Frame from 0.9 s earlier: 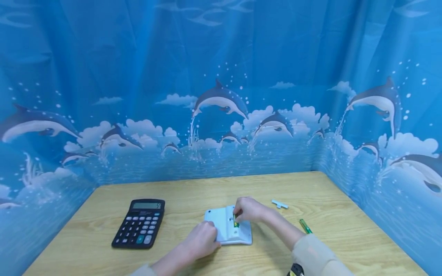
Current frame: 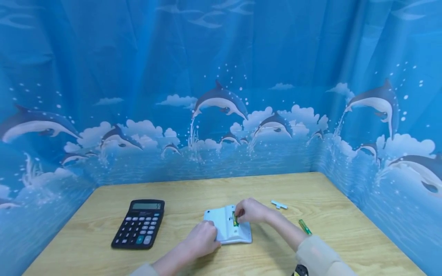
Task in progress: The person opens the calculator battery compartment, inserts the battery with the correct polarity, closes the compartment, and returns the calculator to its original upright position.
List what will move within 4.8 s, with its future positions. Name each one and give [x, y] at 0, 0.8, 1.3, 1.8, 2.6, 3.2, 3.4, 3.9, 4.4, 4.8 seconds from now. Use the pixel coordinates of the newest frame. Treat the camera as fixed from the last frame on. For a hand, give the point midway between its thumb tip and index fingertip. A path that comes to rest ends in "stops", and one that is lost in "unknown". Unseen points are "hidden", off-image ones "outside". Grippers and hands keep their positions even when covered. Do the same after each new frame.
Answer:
light blue battery cover: [279, 204] [279, 204] [279, 204] [278, 205] [274, 204] [275, 203] [275, 201] [260, 200] [251, 204] [248, 214]
right hand: [237, 220] [254, 201] [265, 198] [277, 203] [277, 206] [278, 206] [278, 204] [263, 203] [253, 208] [245, 212]

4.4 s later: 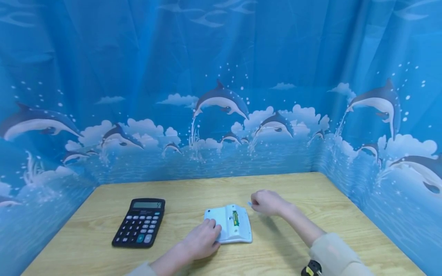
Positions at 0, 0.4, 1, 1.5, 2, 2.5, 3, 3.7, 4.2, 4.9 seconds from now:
light blue battery cover: [251, 204] [248, 214] [241, 215] [238, 216] [238, 219] hidden hidden [234, 222] [234, 220] [234, 218]
right hand: [253, 208] [245, 211] [239, 212] [235, 214] [233, 216] [232, 216] [230, 219] [230, 219] stops

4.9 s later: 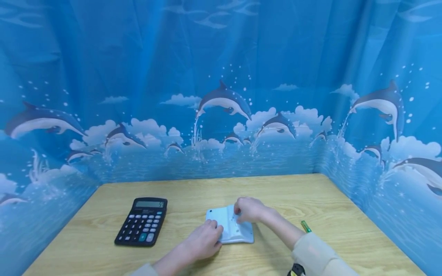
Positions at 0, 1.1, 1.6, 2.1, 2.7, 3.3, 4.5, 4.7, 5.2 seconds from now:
light blue calculator: [230, 225] [230, 225] [230, 225] [230, 225] [230, 225] [229, 224] [229, 218] [231, 215] [232, 203]
left hand: [219, 241] [219, 241] [220, 242] [225, 238] [227, 239] [224, 237] [224, 222] [223, 217] [220, 206]
right hand: [236, 220] [236, 220] [238, 218] [239, 207] [242, 209] [244, 211] unknown

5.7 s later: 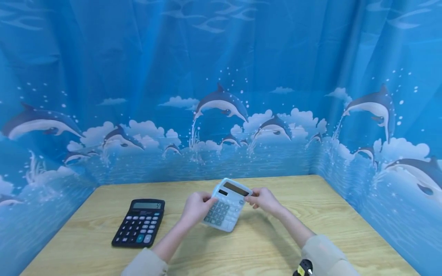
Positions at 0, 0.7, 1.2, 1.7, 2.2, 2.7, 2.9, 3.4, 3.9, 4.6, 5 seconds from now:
light blue calculator: [227, 205] [232, 196] [240, 193] [245, 189] [246, 193] stops
left hand: [216, 200] [217, 195] [226, 196] [230, 192] [230, 199] [231, 200] [232, 202] [233, 202] [231, 197] [213, 194] [200, 193]
right hand: [245, 200] [244, 203] [252, 197] [257, 194] [258, 198] [258, 199] [258, 200] [260, 201] [258, 197] [238, 192] [223, 194]

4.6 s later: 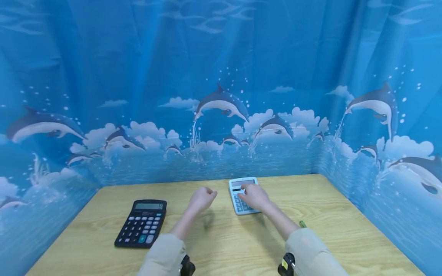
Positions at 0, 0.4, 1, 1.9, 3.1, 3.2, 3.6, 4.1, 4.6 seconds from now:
left hand: [214, 194] [201, 193] [179, 198] [141, 211] unknown
right hand: [239, 192] [225, 195] [207, 198] [188, 200] [165, 202] [164, 204] [160, 208] [160, 209] [163, 204]

